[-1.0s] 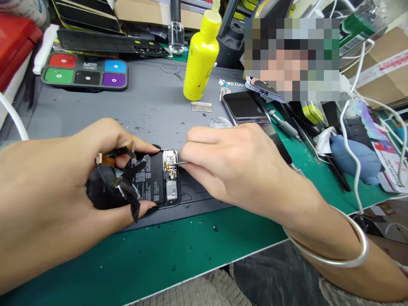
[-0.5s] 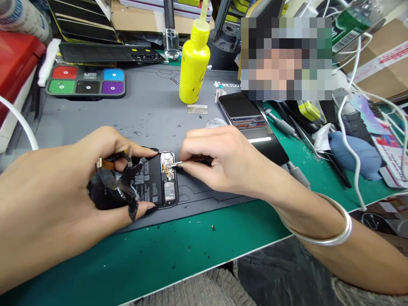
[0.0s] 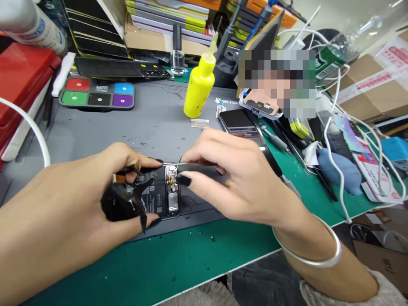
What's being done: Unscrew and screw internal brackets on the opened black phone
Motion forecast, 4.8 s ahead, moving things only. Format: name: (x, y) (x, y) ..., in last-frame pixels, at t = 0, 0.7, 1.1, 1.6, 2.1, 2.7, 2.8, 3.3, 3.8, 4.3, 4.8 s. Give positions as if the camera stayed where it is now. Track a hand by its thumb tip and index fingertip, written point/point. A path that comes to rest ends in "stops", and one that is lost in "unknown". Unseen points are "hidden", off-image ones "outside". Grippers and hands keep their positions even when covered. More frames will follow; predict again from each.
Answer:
metal tweezers: (201, 166) (183, 178) (191, 189) (192, 197) (199, 244) (197, 251) (193, 256) (183, 268) (186, 267) (186, 191) (169, 171)
left hand: (146, 201)/(136, 172) (147, 203)/(157, 170) (150, 202)/(155, 171) (146, 211)/(152, 176) (124, 221)/(103, 185) (123, 220)/(102, 187) (121, 221)/(99, 189) (123, 220)/(107, 189) (127, 215)/(105, 188) (125, 215)/(106, 189) (123, 215)/(102, 192)
right hand: (185, 165)/(186, 172) (192, 174)/(190, 185) (192, 185)/(187, 193) (187, 194)/(181, 198) (163, 189)/(171, 204) (163, 191)/(168, 208) (165, 196)/(168, 209) (161, 199)/(168, 210) (164, 193)/(170, 203) (167, 189)/(184, 191) (170, 176)/(175, 186)

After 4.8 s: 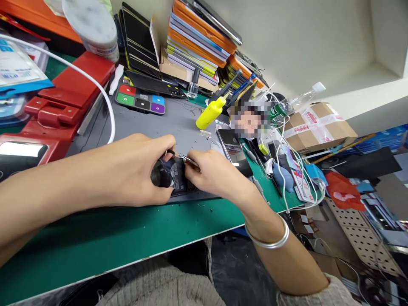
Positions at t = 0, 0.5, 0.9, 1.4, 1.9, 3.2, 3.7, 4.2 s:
metal tweezers: (191, 162) (194, 162) (196, 163) (186, 163) (191, 166) (296, 275) outside (304, 267)
left hand: (167, 182)/(158, 166) (164, 184)/(155, 167) (168, 183)/(158, 169) (169, 182)/(158, 171) (171, 182)/(155, 174) unknown
right hand: (187, 166)/(197, 170) (188, 166)/(195, 171) (188, 167)/(194, 171) (183, 166)/(189, 172) (187, 169)/(191, 174) (282, 245)/(272, 261) (291, 270)/(282, 285) (287, 251)/(291, 269)

